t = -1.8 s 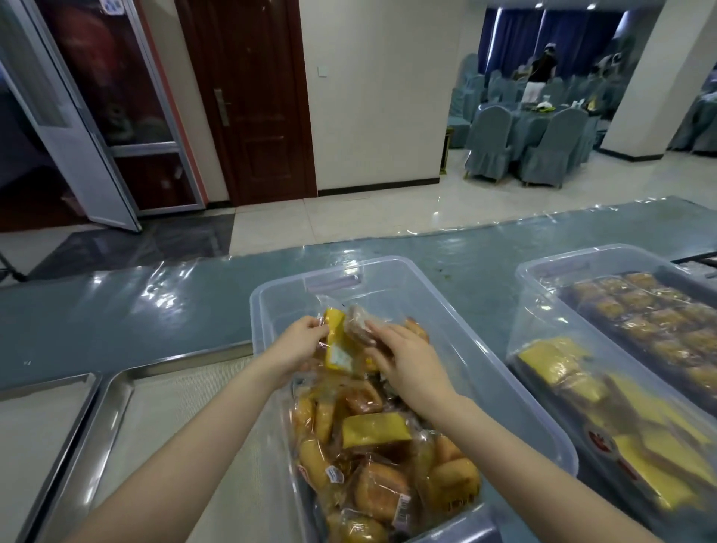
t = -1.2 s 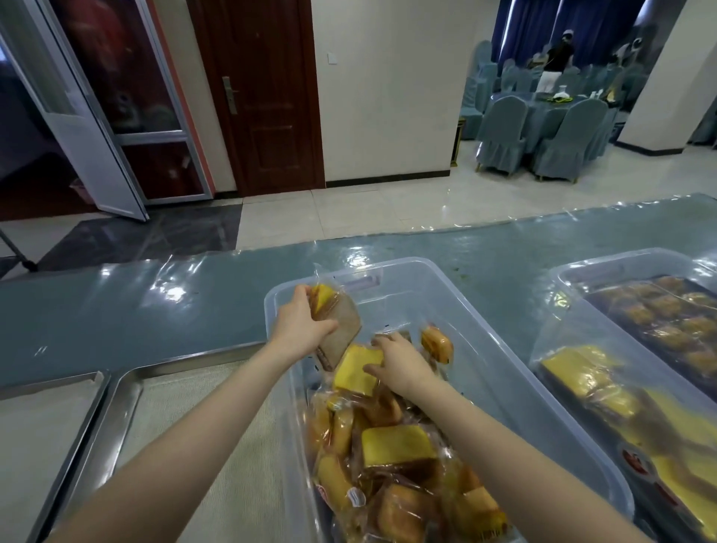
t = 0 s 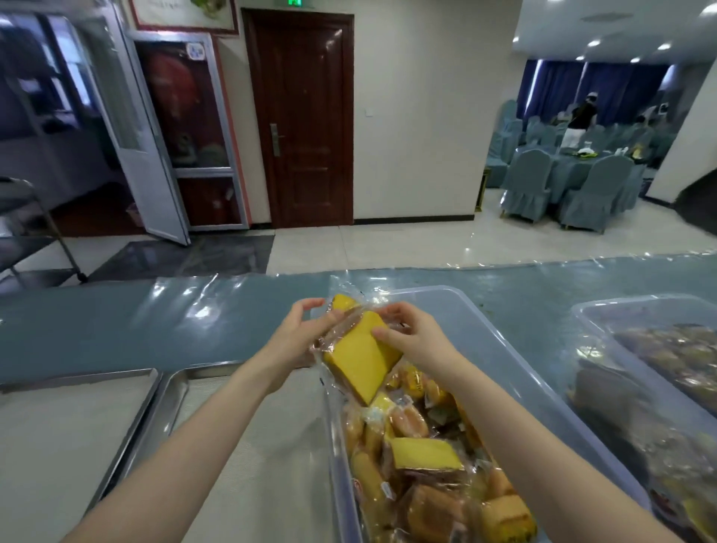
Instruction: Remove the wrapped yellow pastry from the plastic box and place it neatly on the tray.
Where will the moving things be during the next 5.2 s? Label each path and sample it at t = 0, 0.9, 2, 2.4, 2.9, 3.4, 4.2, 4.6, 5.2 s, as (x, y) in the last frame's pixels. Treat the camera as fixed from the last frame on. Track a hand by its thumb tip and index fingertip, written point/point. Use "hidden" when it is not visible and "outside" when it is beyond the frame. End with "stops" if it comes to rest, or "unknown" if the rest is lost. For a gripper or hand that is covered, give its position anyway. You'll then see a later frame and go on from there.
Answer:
wrapped yellow cake slice: (344, 305) hidden (250, 414) stops
wrapped brown cake slice: (334, 334) hidden (235, 429) stops
wrapped yellow cake slice: (363, 356) (219, 413) (230, 460) stops
wrapped yellow cake slice: (426, 455) (426, 455) (426, 455) (426, 455) (432, 458) (411, 405) (392, 368) (419, 386) (289, 370)
wrapped yellow cake slice with label: hidden hidden hidden hidden hidden hidden (420, 348) (420, 353) (286, 333)
left hand: (348, 308)/(332, 301) (214, 393)/(204, 391) (279, 342)/(279, 336) (406, 365)/(408, 358) (423, 417)/(413, 402) (403, 381)/(399, 365) (379, 334)/(378, 342) (409, 349)/(388, 342) (261, 322)/(240, 328)
right hand: (371, 329)/(376, 313) (241, 402)/(253, 395) (336, 342)/(332, 338) (418, 433)/(420, 420) (429, 435)/(422, 416) (452, 377)/(455, 372) (410, 382)/(404, 358) (443, 353)/(440, 336) (303, 329)/(324, 317)

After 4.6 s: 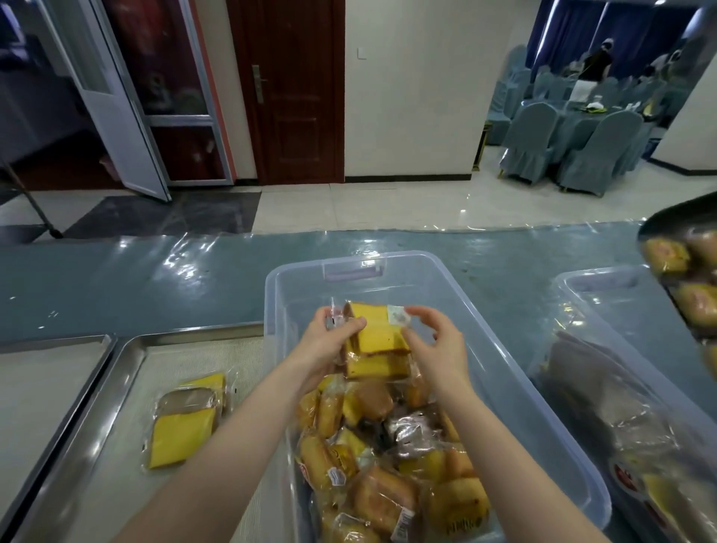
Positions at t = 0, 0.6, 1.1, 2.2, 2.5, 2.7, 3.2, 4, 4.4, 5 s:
wrapped yellow cake slice: (378, 363) (218, 349) (119, 500) (165, 461) stops
wrapped yellow cake slice with label: (379, 328) (215, 304) (126, 457) (144, 501) stops
wrapped brown cake slices: hidden hidden hidden hidden hidden hidden hidden (359, 355) (363, 351) (392, 350)
left hand: (367, 323)/(348, 314) (169, 296)/(159, 300) (92, 456)/(90, 446) (116, 434)/(114, 424) (243, 369)/(245, 364) (339, 356)/(344, 350) (383, 375)/(388, 370) (362, 351)/(349, 337) (366, 347)/(355, 335) (372, 321)/(362, 318)
right hand: (405, 328)/(403, 309) (231, 304)/(265, 288) (150, 459)/(155, 450) (156, 444)/(158, 427) (322, 381)/(313, 377) (390, 395)/(389, 389) (403, 421)/(400, 415) (394, 394)/(391, 389) (399, 417)/(394, 413) (420, 342)/(425, 340)

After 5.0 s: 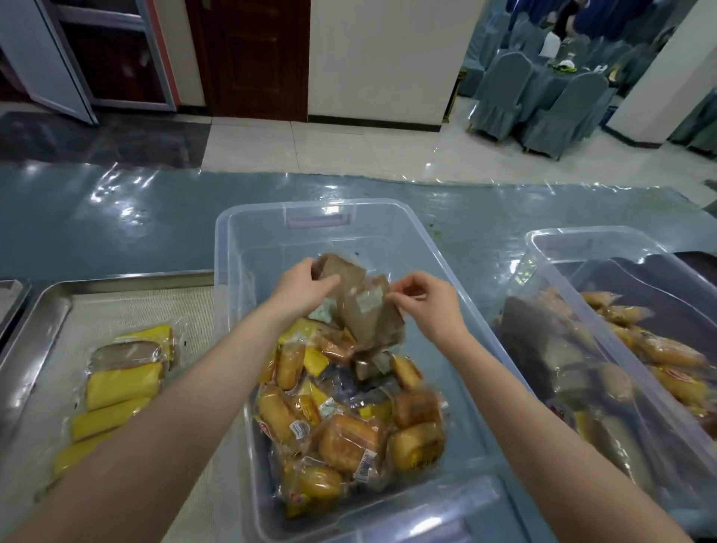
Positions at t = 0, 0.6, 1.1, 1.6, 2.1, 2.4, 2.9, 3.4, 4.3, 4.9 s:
wrapped brown cake slices: (358, 302) (329, 313) (338, 292) (299, 262) (289, 249) (281, 235) (31, 336) outside hidden hidden
wrapped yellow cake slice with label: hidden hidden (370, 327) (315, 294) (310, 284) (315, 262) (32, 360) outside hidden hidden
wrapped yellow cake slice with label: (317, 401) (317, 401) (317, 401) (317, 401) (335, 387) (373, 293) outside outside outside hidden
left hand: (339, 272)/(327, 269) (344, 309)/(320, 265) (353, 278)/(325, 255) (326, 297)/(292, 248) (322, 284)/(281, 236) (318, 247)/(269, 226) outside outside/(25, 515) (271, 360)/(272, 351) (381, 362)/(372, 328)
right hand: (388, 295)/(393, 293) (368, 402)/(356, 386) (371, 301)/(376, 282) (352, 303)/(355, 304) (331, 381)/(329, 359) (389, 285)/(392, 261) (74, 340)/(114, 295) (79, 534)/(98, 487) (370, 384)/(367, 368) (379, 356)/(381, 344)

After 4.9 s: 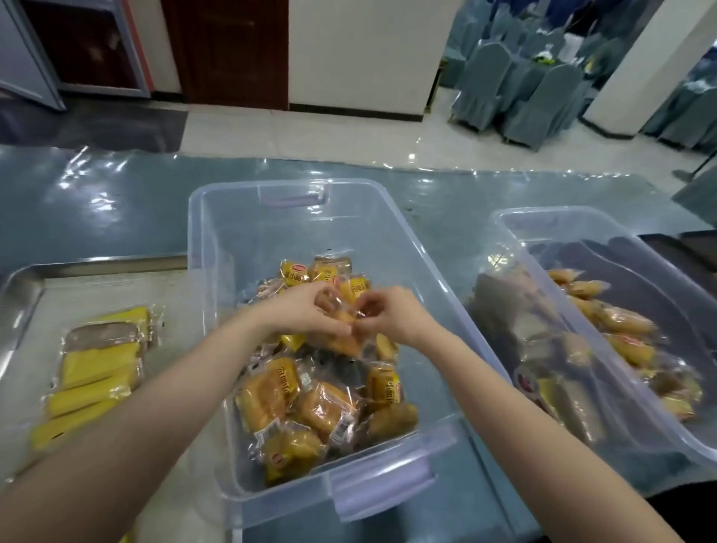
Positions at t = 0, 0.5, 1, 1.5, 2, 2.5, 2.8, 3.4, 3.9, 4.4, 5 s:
pair of wrapped golden buns: (338, 325) (314, 313) (316, 274) (296, 257) (311, 234) (286, 241) (278, 237) (286, 224) outside hidden outside
pair of wrapped golden buns: hidden hidden hidden (319, 313) (333, 283) (309, 298) (326, 324) (329, 323) outside hidden outside
left hand: (353, 330)/(346, 300) (305, 310)/(302, 286) (336, 280)/(301, 250) (310, 258)/(274, 235) (341, 255)/(292, 220) (309, 277)/(269, 221) (294, 274)/(264, 223) (312, 256)/(283, 210) outside unknown
right hand: (352, 326)/(355, 316) (323, 391)/(314, 369) (334, 284)/(335, 265) (349, 305)/(344, 278) (336, 259)/(340, 248) (308, 287)/(309, 268) (312, 329)/(310, 303) (318, 330)/(319, 288) outside unknown

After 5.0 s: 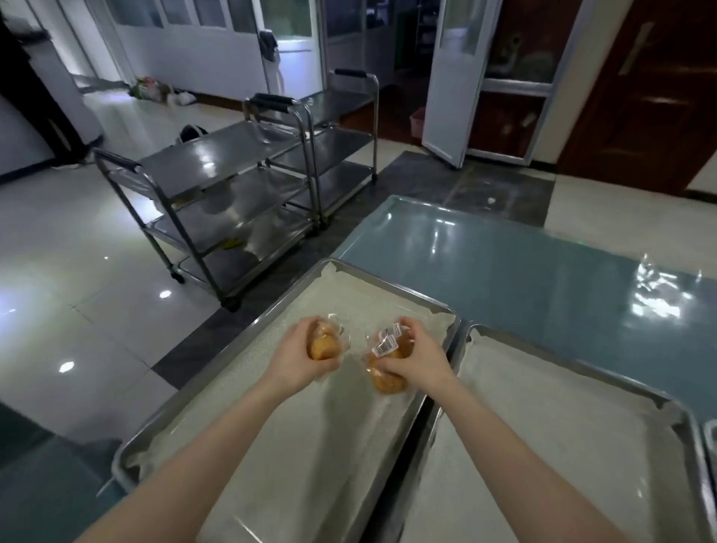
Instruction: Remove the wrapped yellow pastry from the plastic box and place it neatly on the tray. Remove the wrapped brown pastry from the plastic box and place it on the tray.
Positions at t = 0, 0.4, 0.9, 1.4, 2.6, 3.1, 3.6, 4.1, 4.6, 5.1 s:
pair of wrapped golden buns: (325, 341) (335, 299) (331, 308) (326, 314) stops
pair of wrapped golden buns: (389, 358) (370, 306) (363, 316) stops
left hand: (340, 366)/(327, 320) (331, 307)/(334, 273) (333, 351)/(344, 301) (421, 357)/(427, 331) unknown
right hand: (370, 363)/(395, 317) (356, 311)/(373, 277) (332, 346)/(350, 308) (494, 411)/(512, 384) unknown

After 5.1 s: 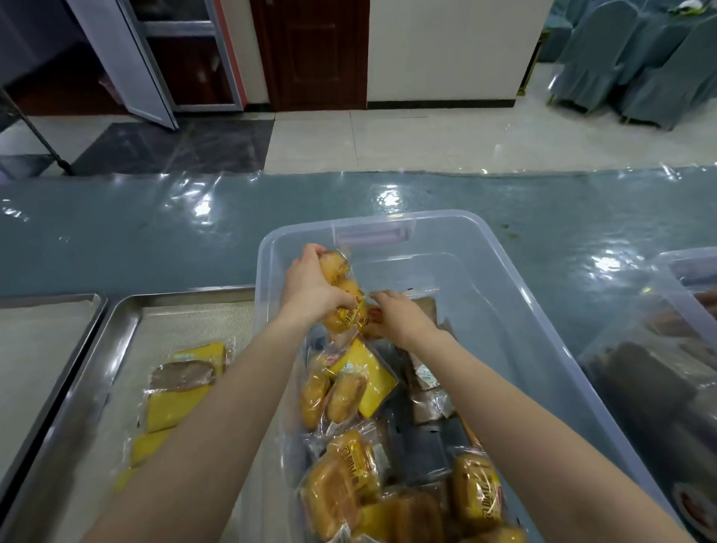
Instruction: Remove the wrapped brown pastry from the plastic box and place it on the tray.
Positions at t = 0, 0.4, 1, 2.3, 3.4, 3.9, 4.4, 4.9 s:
pair of wrapped golden buns: (341, 291) (338, 285) (340, 302) outside outside outside outside hidden
wrapped golden buns: (375, 321) (398, 324) (352, 413) outside outside outside outside hidden
left hand: (359, 298)/(327, 249) (359, 292)/(326, 240) (360, 310)/(330, 242) outside outside outside outside outside
right hand: (364, 324)/(370, 291) (398, 332)/(395, 298) (370, 442)/(337, 364) outside outside outside outside outside

